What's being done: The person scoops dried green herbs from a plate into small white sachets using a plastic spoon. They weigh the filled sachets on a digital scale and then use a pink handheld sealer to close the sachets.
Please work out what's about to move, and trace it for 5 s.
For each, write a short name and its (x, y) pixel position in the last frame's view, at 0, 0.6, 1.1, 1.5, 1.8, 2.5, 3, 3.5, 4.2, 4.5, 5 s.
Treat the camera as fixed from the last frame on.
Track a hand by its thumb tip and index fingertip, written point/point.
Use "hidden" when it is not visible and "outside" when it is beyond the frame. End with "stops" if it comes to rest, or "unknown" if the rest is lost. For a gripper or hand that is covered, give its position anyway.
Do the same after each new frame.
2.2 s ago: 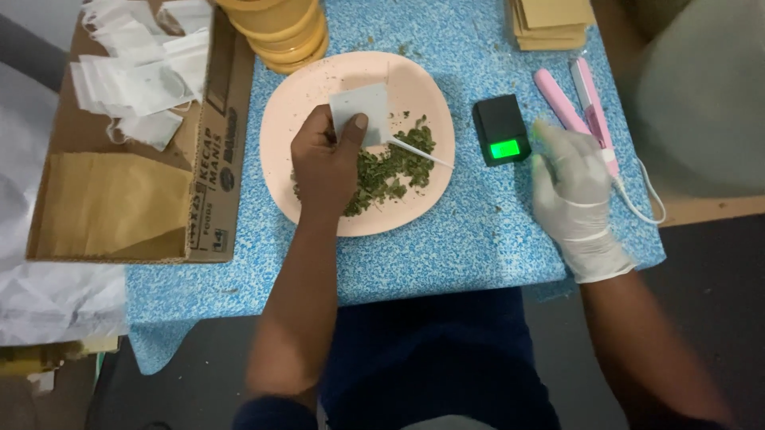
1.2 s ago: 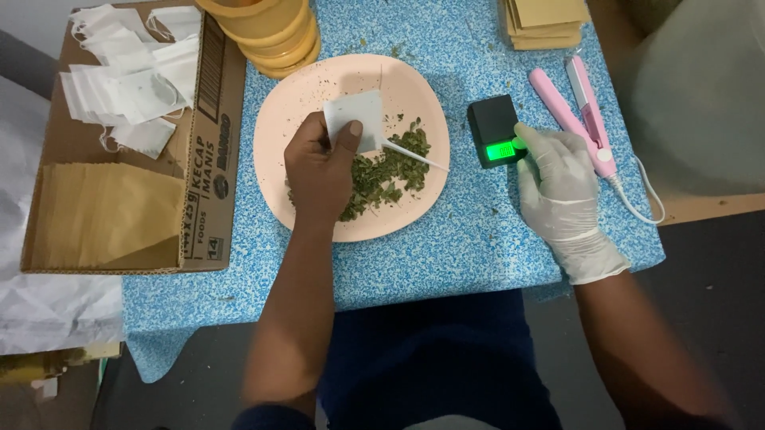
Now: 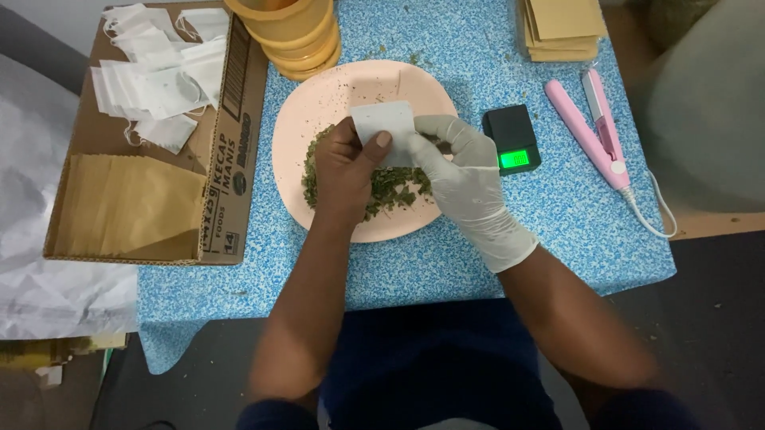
small white sachet: (385, 134) (387, 133) (388, 137) (483, 122) (512, 110) (512, 118) stops
left hand: (389, 129)/(388, 133) (389, 129)/(390, 120) (393, 131)/(392, 126) (391, 132)/(389, 119) (390, 133)/(387, 118) (381, 130)/(376, 113) (357, 126)/(351, 110) stops
right hand: (411, 136)/(415, 121) (419, 123)/(423, 94) (415, 139)/(422, 127) (504, 118)/(505, 112) (526, 104)/(532, 102) (557, 83)/(561, 88) (593, 98)/(580, 91) stops

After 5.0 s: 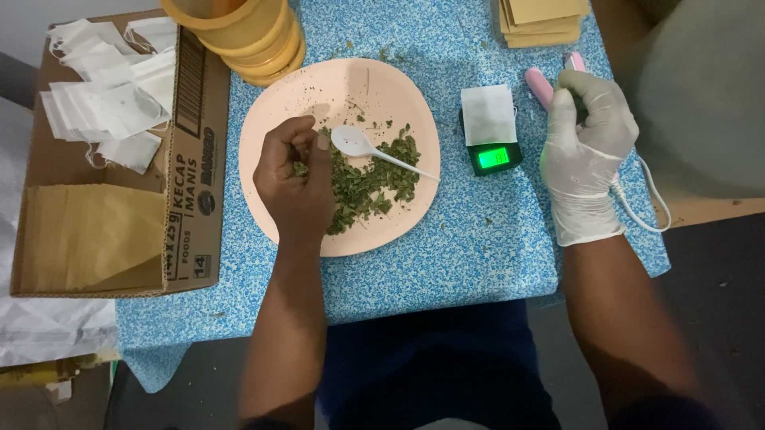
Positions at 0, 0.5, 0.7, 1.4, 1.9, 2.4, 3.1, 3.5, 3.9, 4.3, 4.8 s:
small white sachet: (489, 115) (489, 115) (489, 115) (483, 119) (326, 142) (305, 132) (304, 137) (315, 137) (324, 141) (310, 148) (321, 149)
white plastic spoon: (384, 156) (384, 156) (384, 156) (384, 156) (384, 156) (379, 154) (387, 113) (367, 99) (357, 124) (370, 125) (358, 139)
left hand: (319, 139)/(313, 123) (317, 139)/(312, 125) (316, 139)/(311, 121) (321, 140)/(311, 118) (332, 147)/(312, 113) (286, 126)/(291, 126) (289, 125)/(294, 129) (302, 137)/(302, 128) (308, 137)/(311, 115) (291, 151)/(280, 103) (299, 173)/(284, 148)
right hand: (569, 90)/(554, 87) (536, 76)/(549, 70) (526, 79)/(506, 57) (496, 82)/(470, 66) (346, 113)/(316, 84) (390, 145)/(396, 133) (404, 119)/(407, 114) (384, 92)/(392, 81) (364, 107)/(380, 114) (386, 111)/(390, 109) (369, 125)/(376, 123)

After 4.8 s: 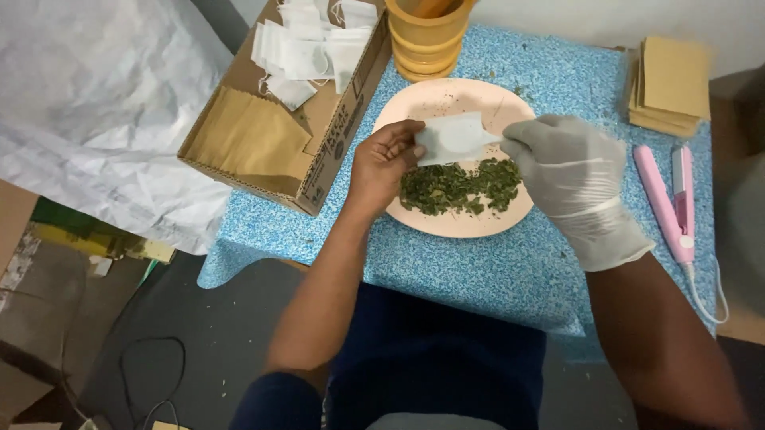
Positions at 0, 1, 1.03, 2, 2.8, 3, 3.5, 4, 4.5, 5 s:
small white sachet: (451, 139) (454, 138) (453, 138) (434, 137) (406, 138) (415, 142) (479, 157) (509, 179) (527, 203) (522, 180)
white plastic spoon: (495, 139) (491, 143) (492, 142) (506, 139) (499, 154) (493, 160) stops
left hand: (424, 150)/(422, 127) (426, 150)/(426, 128) (426, 150)/(425, 127) (407, 151)/(402, 132) (406, 162)/(398, 142) (419, 166)/(414, 152) (474, 180)/(472, 161) (494, 200)/(500, 168) (504, 214)/(517, 179) (486, 174)/(495, 156)
right hand: (504, 132)/(508, 134) (499, 137)/(501, 136) (499, 138)/(501, 136) (514, 142)/(512, 138) (510, 163)/(511, 160) (500, 163)/(505, 155) (503, 173)/(514, 157) (548, 162)/(542, 141) (534, 190)/(533, 184) (533, 176)/(541, 181)

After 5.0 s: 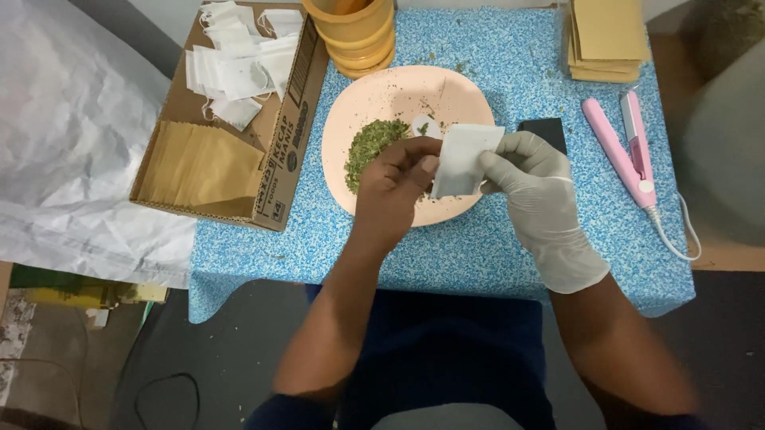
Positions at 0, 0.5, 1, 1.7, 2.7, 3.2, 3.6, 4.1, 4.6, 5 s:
small white sachet: (465, 160) (469, 152) (478, 148) (483, 136) (554, 117) (550, 118) (548, 124) stops
left hand: (429, 161)/(435, 142) (440, 148)/(437, 144) (453, 149)/(446, 142) (476, 155)/(481, 138) (533, 131)/(524, 107) (532, 135)/(523, 120) (531, 140)/(524, 130) (502, 123)/(492, 110) (420, 120)/(420, 111) (420, 127)/(425, 121)
right hand: (476, 154)/(485, 157) (479, 160)/(486, 148) (486, 160)/(492, 147) (491, 150)/(498, 137) (568, 129)/(578, 106) (570, 130)/(571, 103) (566, 133)/(571, 106) (600, 118)/(595, 111) (608, 140)/(605, 129) (601, 143)/(597, 134)

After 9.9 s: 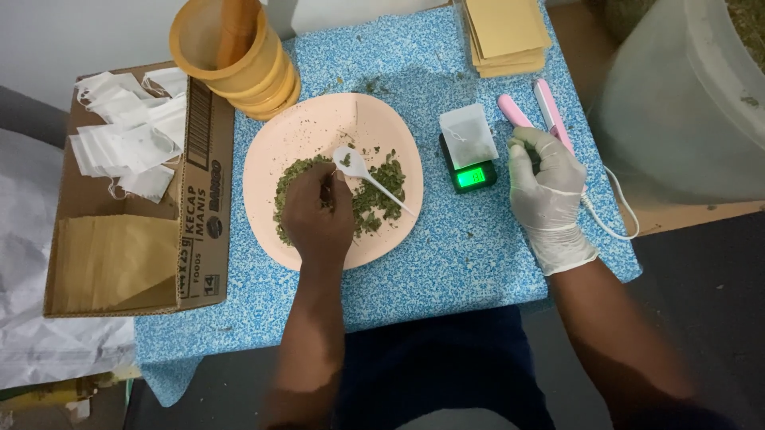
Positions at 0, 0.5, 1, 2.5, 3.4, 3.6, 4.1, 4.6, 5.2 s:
small white sachet: (469, 135) (469, 135) (469, 135) (421, 156) (375, 167) stops
left hand: (333, 173)/(335, 166) (336, 173)/(335, 167) (337, 173)/(336, 168) (414, 177)/(385, 122) (374, 168)/(369, 161) stops
right hand: (519, 146)/(515, 134) (519, 144)/(515, 134) (523, 140)/(515, 127) (439, 125)/(415, 99) (474, 150)/(456, 135) (479, 149)/(456, 129) (481, 149)/(458, 132) (481, 144)/(465, 121) (495, 182)/(496, 153)

